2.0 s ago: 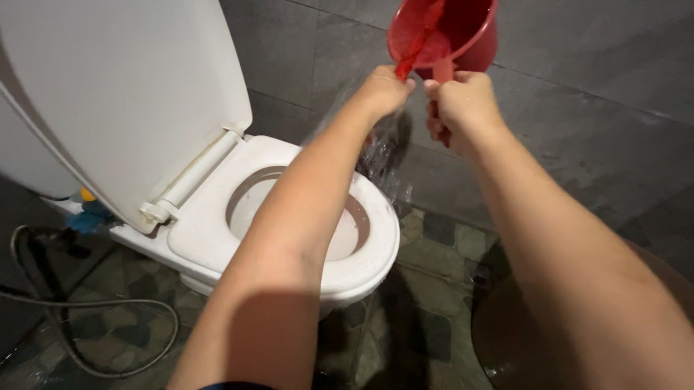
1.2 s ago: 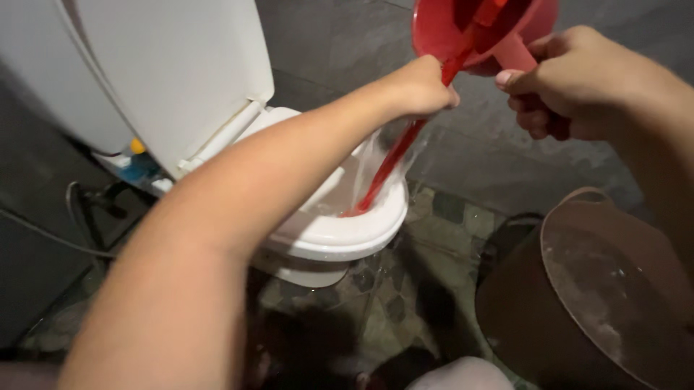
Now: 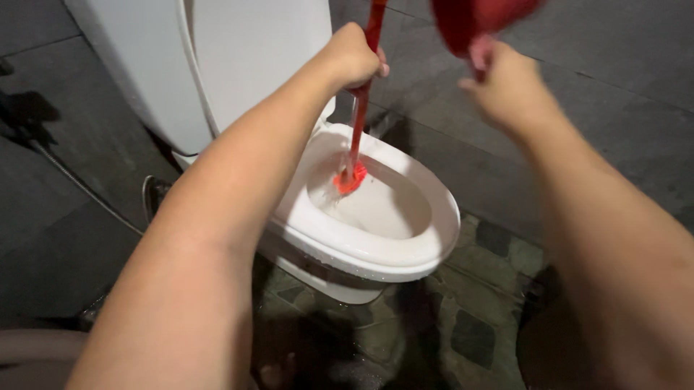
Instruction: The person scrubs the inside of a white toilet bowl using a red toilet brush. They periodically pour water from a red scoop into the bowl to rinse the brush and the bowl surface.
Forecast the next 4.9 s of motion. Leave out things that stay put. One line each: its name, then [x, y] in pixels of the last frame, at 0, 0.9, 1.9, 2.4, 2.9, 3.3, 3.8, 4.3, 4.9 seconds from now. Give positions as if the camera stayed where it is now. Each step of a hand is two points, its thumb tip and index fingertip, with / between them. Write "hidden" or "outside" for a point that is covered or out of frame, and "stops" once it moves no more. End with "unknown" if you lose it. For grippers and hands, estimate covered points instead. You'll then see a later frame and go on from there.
red toilet brush: [362, 100] [393, 157] [490, 139] [483, 126] [497, 86] [445, 143] [447, 144] [498, 143] [446, 225]
red water scoop: [479, 19] [646, 351] [558, 111] [512, 105] [510, 93] [525, 90] [547, 104] [656, 334] [656, 334]
left hand: [385, 68]/[379, 68] [421, 138]/[415, 139] [476, 161]/[477, 157] [477, 151]/[469, 141] [488, 117]/[471, 112] [479, 108]/[478, 111] [487, 102]/[493, 96] [474, 166]/[485, 153] [513, 243]/[503, 240]
right hand: [465, 86]/[483, 66] [655, 355]/[664, 369] [506, 138]/[502, 145] [494, 128]/[488, 137] [482, 115]/[485, 127] [481, 132]/[484, 139] [526, 166]/[545, 162] [610, 249]/[665, 211] [589, 230]/[555, 275]

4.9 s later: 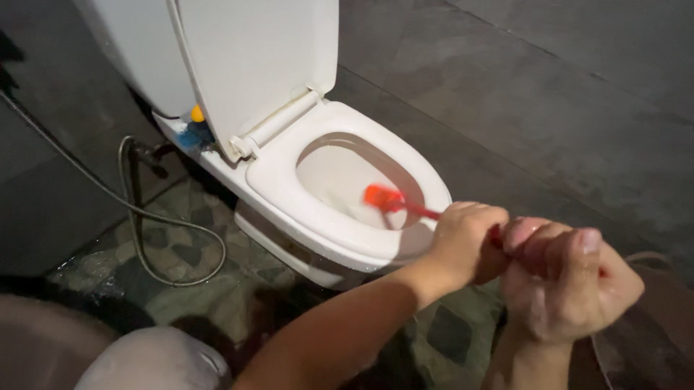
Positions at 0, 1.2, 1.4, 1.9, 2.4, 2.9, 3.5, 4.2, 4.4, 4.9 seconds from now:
red toilet brush: [434, 216] [427, 201] [456, 209] [444, 204] [435, 201] [417, 194] [418, 214] [421, 190] [413, 202] [415, 200]
left hand: [501, 241]/[492, 237] [498, 219]/[486, 221] [528, 246]/[527, 232] [513, 240]/[504, 226] [494, 229]/[487, 222] [485, 230]/[476, 220] [477, 237]/[472, 229] [480, 213]/[470, 215] [471, 224]/[465, 219] [489, 213]/[469, 211]
right hand: [590, 236]/[544, 281] [577, 210]/[541, 242] [625, 253]/[568, 262] [588, 246]/[546, 250] [596, 245]/[556, 262] [583, 242]/[550, 269] [573, 234]/[544, 265] [564, 245]/[528, 270] [566, 222]/[536, 256] [563, 204]/[536, 237]

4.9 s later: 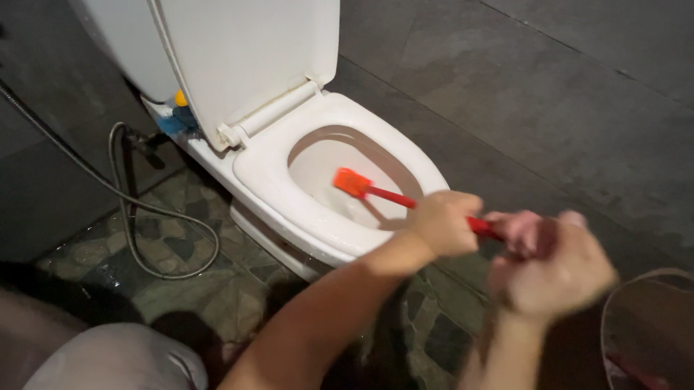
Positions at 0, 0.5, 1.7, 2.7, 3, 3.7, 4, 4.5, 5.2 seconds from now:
red toilet brush: [411, 204] [407, 202] [420, 214] [468, 215] [468, 210] [408, 170] [404, 168] [396, 176] [386, 180]
left hand: [493, 221]/[472, 218] [487, 225]/[470, 216] [490, 240]/[486, 230] [475, 226]/[468, 218] [464, 218]/[462, 209] [414, 185]/[421, 192] [401, 184]/[408, 189] [388, 187]/[402, 177] [399, 187]/[403, 182]
right hand: [579, 218]/[544, 255] [582, 206]/[544, 249] [575, 211]/[540, 244] [537, 182]/[519, 192] [547, 202]/[526, 198] [417, 162]/[410, 159] [419, 165]/[415, 156] [418, 180]/[416, 164] [397, 171]/[392, 162]

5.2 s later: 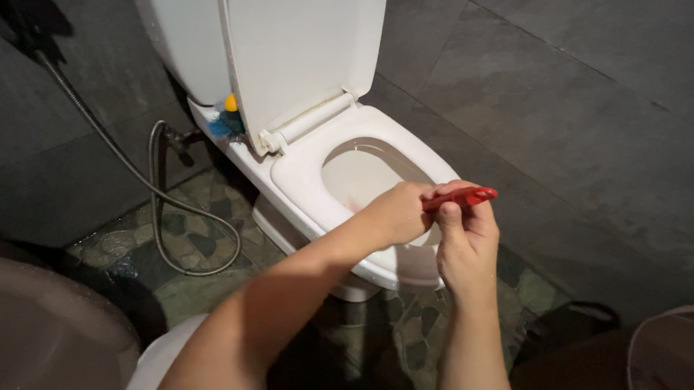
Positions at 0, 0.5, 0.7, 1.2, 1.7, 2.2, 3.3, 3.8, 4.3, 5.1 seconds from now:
red toilet brush: [432, 204] [434, 210] [468, 215] [476, 218] [471, 216] [465, 219] [464, 224] [498, 241] [396, 217] [386, 222]
left hand: [441, 211]/[444, 205] [446, 215]/[448, 209] [446, 219]/[450, 210] [454, 225]/[455, 217] [456, 225]/[458, 213] [455, 225]/[456, 218] [469, 230]/[463, 225] [463, 248]/[463, 242] [468, 240]/[462, 232] [455, 243]/[460, 234]
right hand: [449, 198]/[441, 188] [450, 202]/[442, 194] [507, 229]/[492, 215] [528, 243]/[516, 220] [512, 230]/[501, 212] [503, 222]/[487, 214] [492, 214]/[478, 205] [483, 209]/[458, 236] [530, 224]/[492, 250] [488, 215]/[459, 239]

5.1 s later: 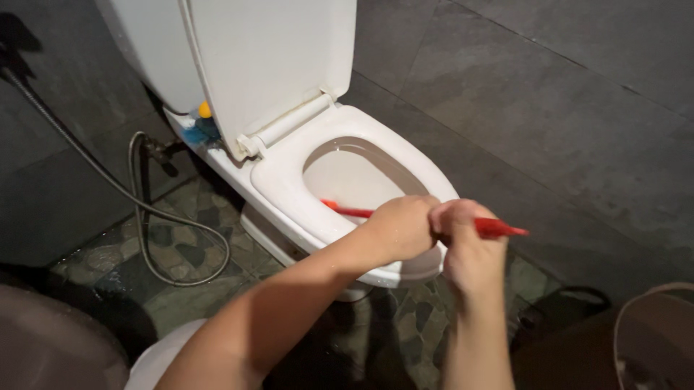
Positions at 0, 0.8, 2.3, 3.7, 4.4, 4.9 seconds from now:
red toilet brush: [369, 214] [370, 214] [369, 215] [367, 211] [442, 237] [449, 202]
left hand: [437, 230]/[442, 222] [440, 232]/[439, 228] [430, 234]/[432, 232] [427, 225]/[429, 223] [423, 242]/[426, 241] [437, 209]/[443, 204]
right hand: [464, 199]/[440, 226] [497, 207]/[470, 238] [491, 209]/[460, 237] [455, 195]/[430, 222] [412, 216]/[413, 239] [434, 180]/[422, 215]

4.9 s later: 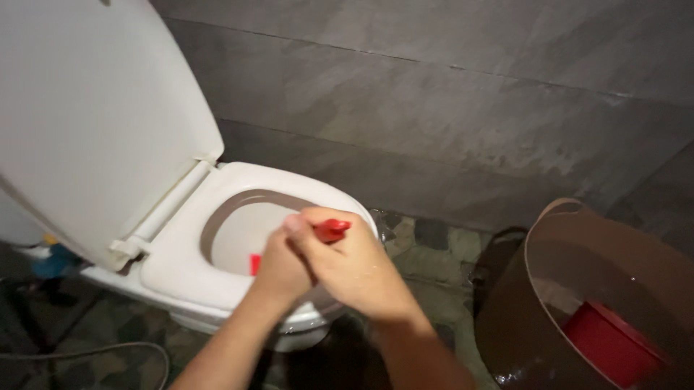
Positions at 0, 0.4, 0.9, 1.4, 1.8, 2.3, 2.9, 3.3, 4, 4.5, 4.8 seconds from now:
red toilet brush: [327, 230] [310, 236] [337, 237] [352, 257] [298, 264] [295, 262] [336, 265] [396, 254] [341, 251] [335, 251] [322, 266]
left hand: [328, 237]/[333, 229] [312, 230]/[311, 232] [326, 253]/[330, 236] [348, 263]/[350, 259] [359, 255]/[369, 249] [356, 252]/[363, 248] [350, 268]/[357, 266] [379, 261]/[382, 249] [399, 289]/[397, 276] [394, 280]/[393, 274] [383, 281]/[387, 277]
right hand: [291, 223]/[300, 257] [282, 219]/[282, 242] [301, 223]/[317, 246] [359, 218]/[352, 267] [365, 221]/[371, 262] [364, 224]/[373, 259] [356, 237]/[370, 270] [366, 254]/[373, 278] [405, 294]/[396, 311] [396, 276]/[401, 306] [387, 255]/[386, 278]

